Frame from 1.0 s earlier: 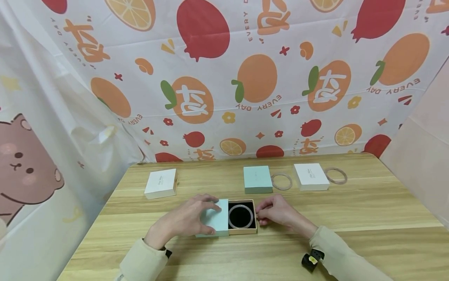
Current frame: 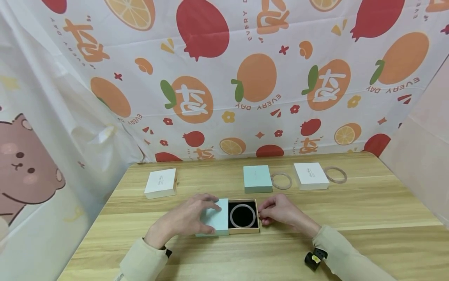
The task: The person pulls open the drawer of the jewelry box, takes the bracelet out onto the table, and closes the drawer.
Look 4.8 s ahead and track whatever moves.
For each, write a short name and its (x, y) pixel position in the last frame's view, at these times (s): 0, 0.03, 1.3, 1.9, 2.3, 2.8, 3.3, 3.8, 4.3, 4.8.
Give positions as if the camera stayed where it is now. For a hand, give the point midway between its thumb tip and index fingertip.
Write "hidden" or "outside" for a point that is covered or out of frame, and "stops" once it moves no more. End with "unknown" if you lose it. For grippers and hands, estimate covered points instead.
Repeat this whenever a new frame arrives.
pale translucent bangle bracelet: (243, 215) (243, 215) (243, 213) (246, 207) (245, 190) (241, 184) (239, 182) (235, 184) (231, 186) (232, 182)
right hand: (247, 214) (247, 213) (239, 207) (242, 199) (241, 185) (234, 177) (227, 179) (224, 182) (221, 186) (221, 188)

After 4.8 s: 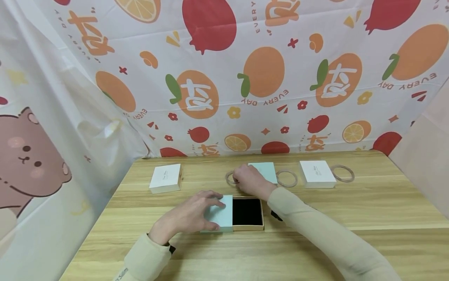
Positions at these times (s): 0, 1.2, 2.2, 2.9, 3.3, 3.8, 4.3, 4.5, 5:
right hand: (226, 185) (242, 194) (250, 212) (249, 210) (249, 210) (249, 209) (248, 210) (248, 210) (244, 211)

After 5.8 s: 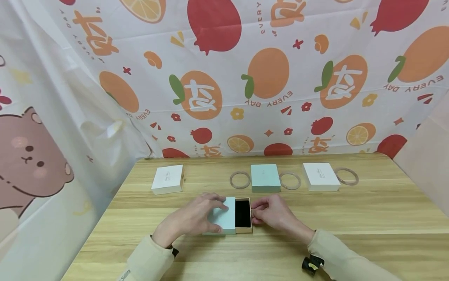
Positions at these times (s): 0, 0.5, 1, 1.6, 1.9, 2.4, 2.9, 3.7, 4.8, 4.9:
mint green jewelry box: (226, 215) (225, 215) (224, 215) (221, 215) (220, 215) (219, 215) (220, 215) (213, 181) (214, 178) (214, 177)
left hand: (213, 222) (213, 222) (213, 222) (213, 222) (212, 222) (212, 222) (211, 224) (205, 188) (204, 179) (200, 176)
right hand: (240, 213) (237, 213) (233, 212) (226, 213) (224, 212) (223, 213) (236, 209) (257, 206) (261, 206) (262, 205)

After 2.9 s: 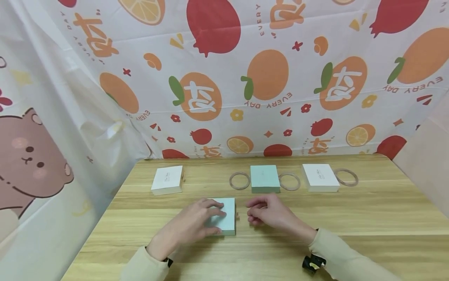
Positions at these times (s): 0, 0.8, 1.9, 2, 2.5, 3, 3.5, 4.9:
mint green jewelry box: (220, 216) (213, 182) (214, 179) stops
white jewelry box: (167, 180) (167, 180) (167, 180) (167, 180) (165, 187) (181, 213) (184, 218) (226, 225)
left hand: (211, 225) (204, 189) (204, 180) (199, 177) (159, 193) (174, 222) (176, 222) (218, 228)
right hand: (236, 210) (256, 207) (261, 207) (261, 207) (263, 207) (263, 209) (263, 209) (231, 224)

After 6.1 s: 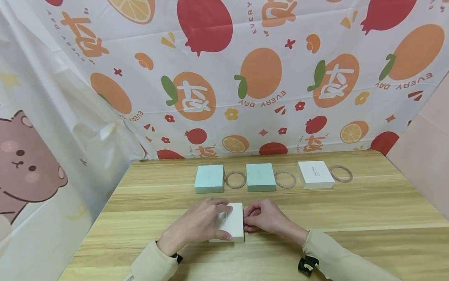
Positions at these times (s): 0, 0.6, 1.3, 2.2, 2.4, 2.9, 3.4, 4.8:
right hand: (231, 222) (232, 223) (233, 223) (239, 223) (240, 223) (242, 223) (244, 223) (248, 222)

